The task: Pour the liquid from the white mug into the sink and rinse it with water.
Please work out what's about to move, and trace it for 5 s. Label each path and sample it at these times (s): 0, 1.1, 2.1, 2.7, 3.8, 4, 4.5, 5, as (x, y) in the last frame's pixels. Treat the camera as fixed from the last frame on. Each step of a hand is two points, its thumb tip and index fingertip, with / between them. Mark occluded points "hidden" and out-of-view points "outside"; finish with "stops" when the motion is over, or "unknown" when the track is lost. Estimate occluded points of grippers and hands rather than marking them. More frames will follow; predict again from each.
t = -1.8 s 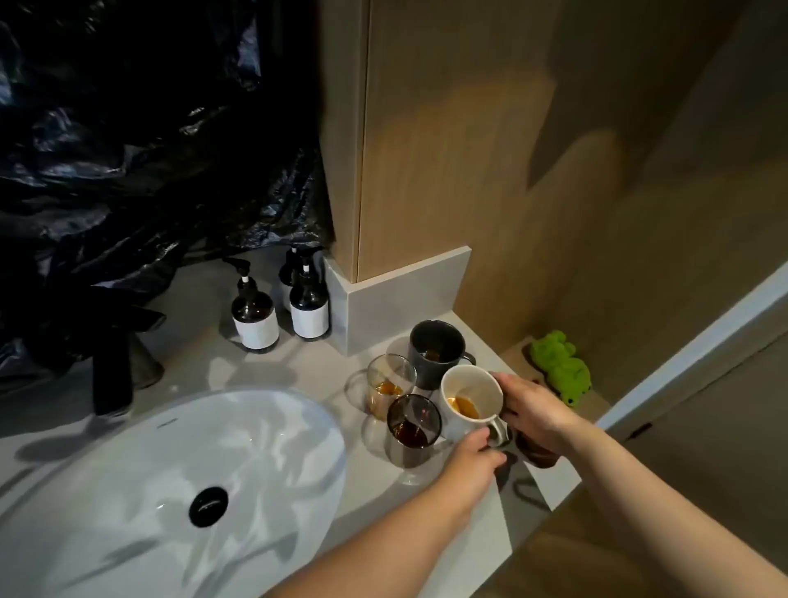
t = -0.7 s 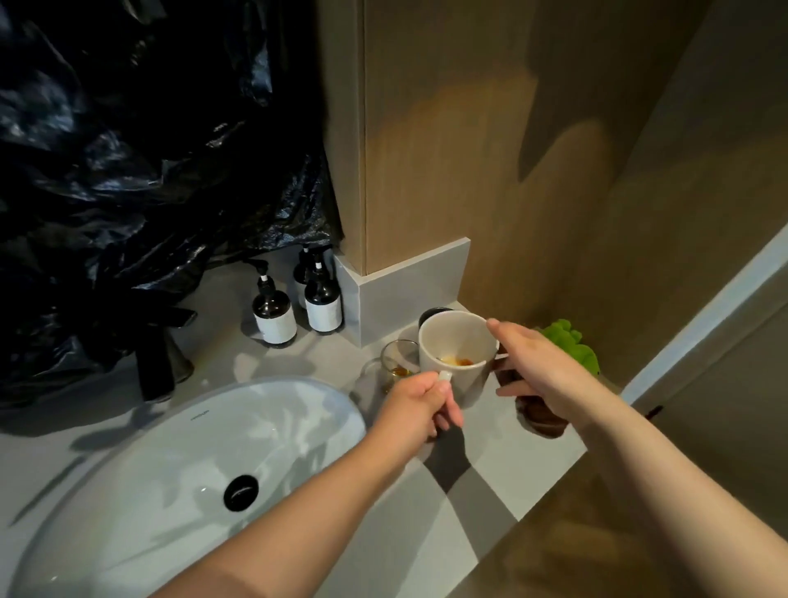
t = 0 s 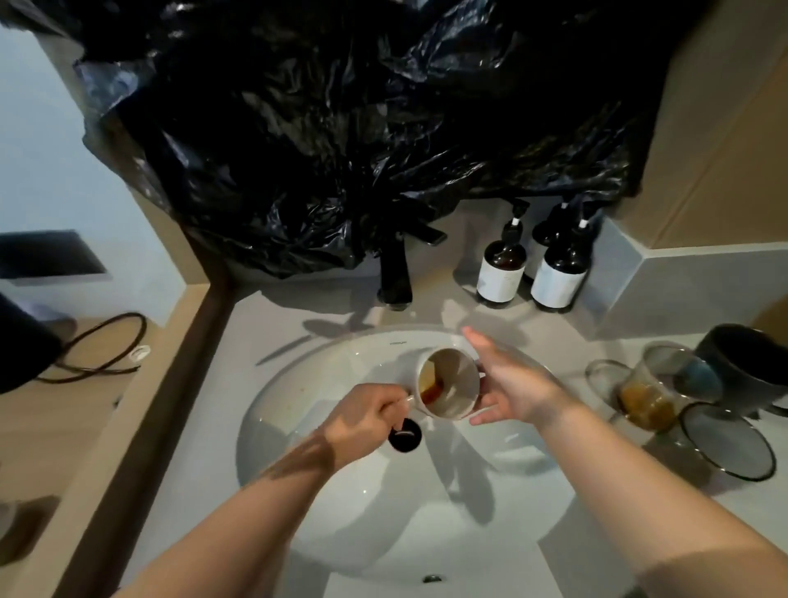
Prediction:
white mug: (447, 383) (420, 356) (385, 372) (388, 369) (398, 377) (403, 372) (424, 348) (428, 344)
left hand: (399, 405)/(395, 426) (349, 392)/(355, 396) (352, 349)/(363, 376) (354, 348)/(364, 373) (362, 359)/(367, 374) (367, 361)/(372, 375) (382, 351)/(389, 344) (393, 361)/(394, 335)
right hand: (461, 328)/(448, 360) (424, 387)/(424, 351) (451, 298)/(432, 305) (464, 234)/(445, 244) (450, 318)/(441, 318) (420, 348)/(409, 353) (418, 356)/(431, 329) (420, 350)/(443, 317)

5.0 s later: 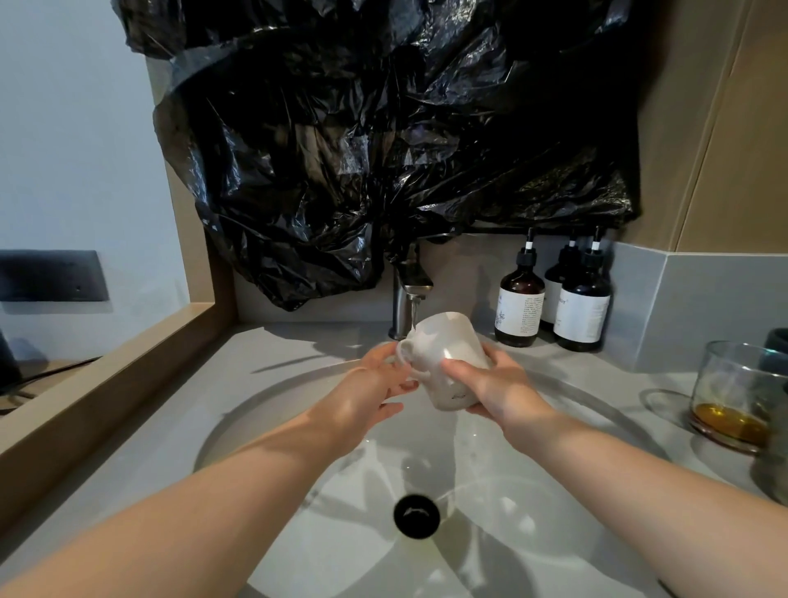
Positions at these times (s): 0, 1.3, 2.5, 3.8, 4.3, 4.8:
white mug: (448, 361) (427, 365) (416, 365) (430, 368) (410, 385) (399, 372)
left hand: (410, 364)/(410, 342) (391, 363)/(400, 351) (386, 360)/(393, 361) (415, 353)/(404, 342) (384, 369)/(398, 373) (371, 361)/(381, 365)
right hand: (440, 360)/(464, 337) (435, 349)/(454, 350) (413, 368)/(439, 332) (449, 342)/(446, 376) (399, 362)/(435, 327) (394, 340)/(420, 335)

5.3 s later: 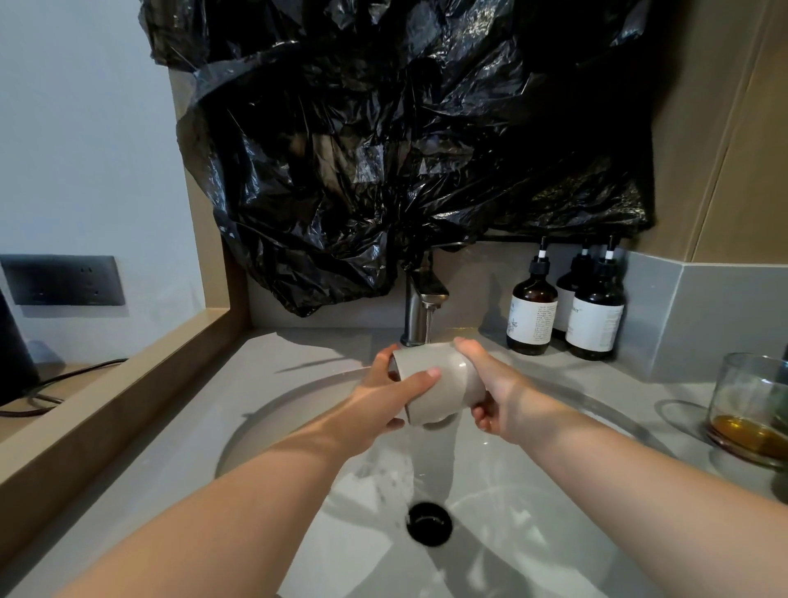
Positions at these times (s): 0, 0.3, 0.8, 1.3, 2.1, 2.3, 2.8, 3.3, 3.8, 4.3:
white mug: (436, 383) (429, 376) (413, 370) (432, 390) (438, 401) (437, 403) (464, 383) (461, 382) (451, 385) (438, 383)
left hand: (437, 368)/(407, 346) (424, 347)/(411, 363) (392, 340)/(399, 374) (419, 354)/(406, 368) (457, 405)/(418, 328) (463, 408)/(418, 322) (417, 370)/(438, 357) (426, 374)/(426, 343) (410, 359)/(415, 363) (409, 373)/(412, 389)
right hand: (449, 340)/(457, 378) (463, 337)/(448, 378) (452, 342)/(435, 364) (444, 341)/(429, 360) (439, 354)/(437, 392) (445, 373)/(445, 397) (485, 364)/(472, 382) (481, 362)/(465, 383) (471, 360)/(459, 381) (457, 354)/(449, 370)

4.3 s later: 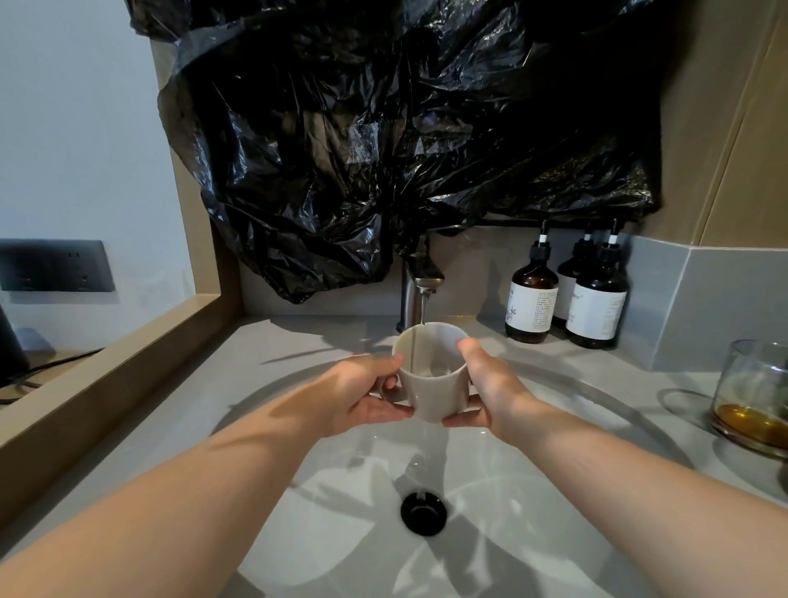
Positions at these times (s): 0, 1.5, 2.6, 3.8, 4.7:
white mug: (433, 371) (436, 360) (425, 361) (419, 393) (423, 383)
left hand: (404, 361)/(406, 377) (388, 364)/(398, 372) (382, 350)/(388, 342) (412, 370)/(396, 396) (392, 402)/(403, 417)
right hand: (454, 341)/(445, 358) (433, 362)/(444, 332) (399, 374)/(437, 331) (445, 351)/(435, 398) (455, 263)/(449, 223)

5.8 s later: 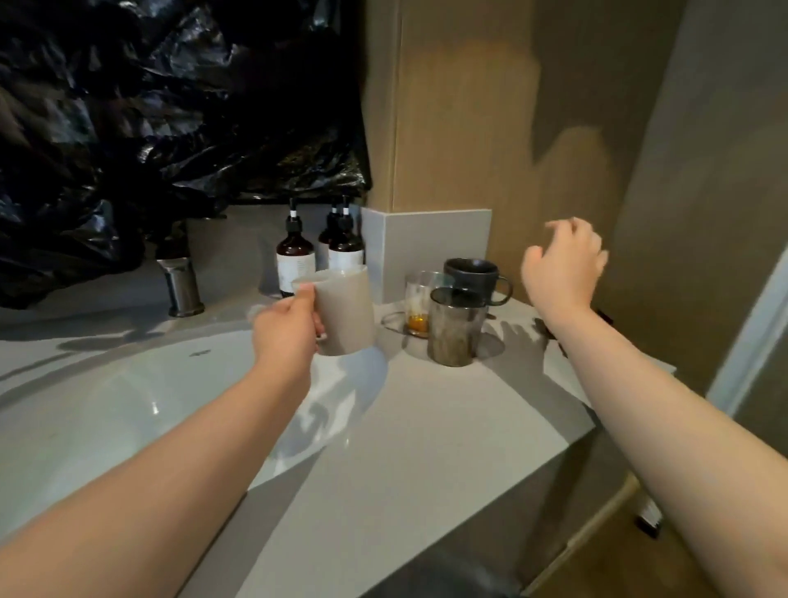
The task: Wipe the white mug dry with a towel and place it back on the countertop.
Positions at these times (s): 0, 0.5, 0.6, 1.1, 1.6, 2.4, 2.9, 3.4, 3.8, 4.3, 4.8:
white mug: (337, 311) (340, 330) (329, 328) (225, 361) (184, 374) (184, 407) (171, 391) (197, 395) (198, 399) (181, 377) (193, 401)
dark brown towel: (579, 327) (552, 316) (534, 256) (250, 304) (173, 363) (196, 395) (179, 406) (187, 358) (181, 370) (179, 381) (248, 378)
left hand: (305, 287)/(318, 317) (305, 302)/(308, 333) (292, 297)/(293, 327) (190, 338)/(187, 352) (166, 348)/(160, 358) (160, 370)/(158, 384) (132, 371)/(134, 377) (152, 373)/(155, 382) (151, 372)/(151, 380) (133, 364)/(125, 370) (149, 364)/(133, 382)
right hand: (539, 245)/(547, 226) (547, 302)/(549, 297) (532, 257)/(540, 247) (250, 289)/(248, 265) (185, 366)/(191, 339) (228, 386)/(193, 377) (185, 453)/(173, 382) (203, 362)/(187, 353) (208, 372)/(181, 367) (200, 377)/(175, 371) (235, 395)/(217, 373)

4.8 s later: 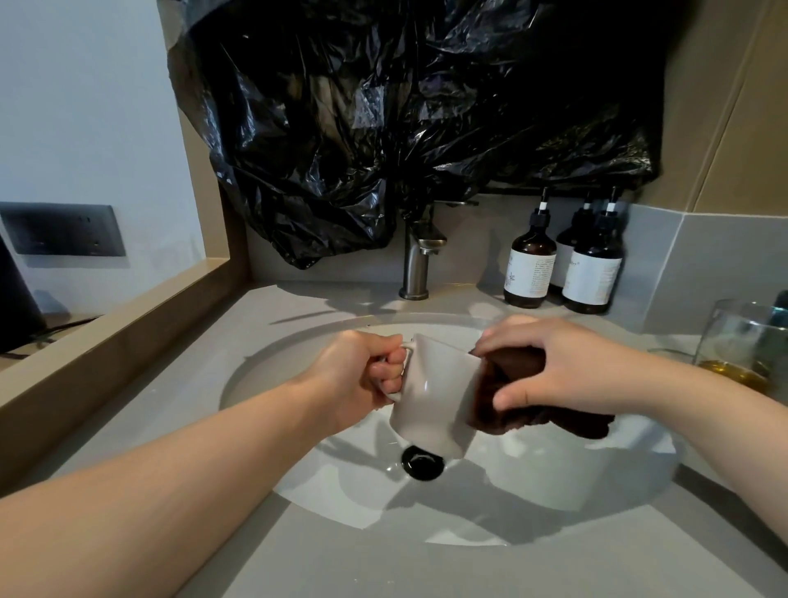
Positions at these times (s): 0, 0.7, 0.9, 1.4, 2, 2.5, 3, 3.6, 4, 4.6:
white mug: (436, 396) (451, 378) (455, 384) (439, 396) (436, 388) (431, 379) (425, 366) (434, 372) (435, 375) (428, 380)
dark brown towel: (527, 397) (523, 392) (519, 391) (503, 369) (448, 350) (456, 357) (427, 371) (473, 350) (492, 359) (461, 344)
left hand: (400, 344)/(392, 359) (424, 335)/(450, 314) (456, 345)/(447, 302) (412, 343)/(425, 360) (401, 340)/(419, 360) (401, 318)/(427, 356) (407, 316)/(426, 360) (411, 313)/(431, 351) (410, 307)/(438, 352) (418, 303)/(443, 339)
right hand: (484, 405)/(471, 375) (480, 383)/(494, 380) (477, 388)/(504, 391) (468, 349)/(464, 345) (450, 360)/(429, 338) (479, 377)/(426, 341) (445, 388)/(409, 376) (446, 351)/(434, 347) (458, 338)/(456, 290) (450, 346)/(436, 325)

